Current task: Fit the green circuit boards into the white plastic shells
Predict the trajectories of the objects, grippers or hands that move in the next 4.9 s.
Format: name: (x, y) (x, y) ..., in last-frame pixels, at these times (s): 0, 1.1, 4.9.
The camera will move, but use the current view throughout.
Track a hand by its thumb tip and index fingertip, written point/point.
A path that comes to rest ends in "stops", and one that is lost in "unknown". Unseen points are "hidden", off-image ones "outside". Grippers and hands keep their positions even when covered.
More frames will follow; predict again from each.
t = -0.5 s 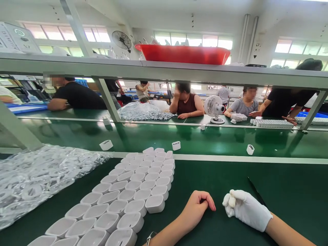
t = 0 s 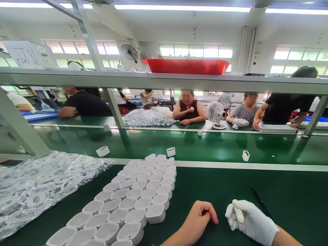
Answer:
right hand: (234, 200)/(243, 223) (232, 200)/(231, 214) (231, 203)/(235, 224)

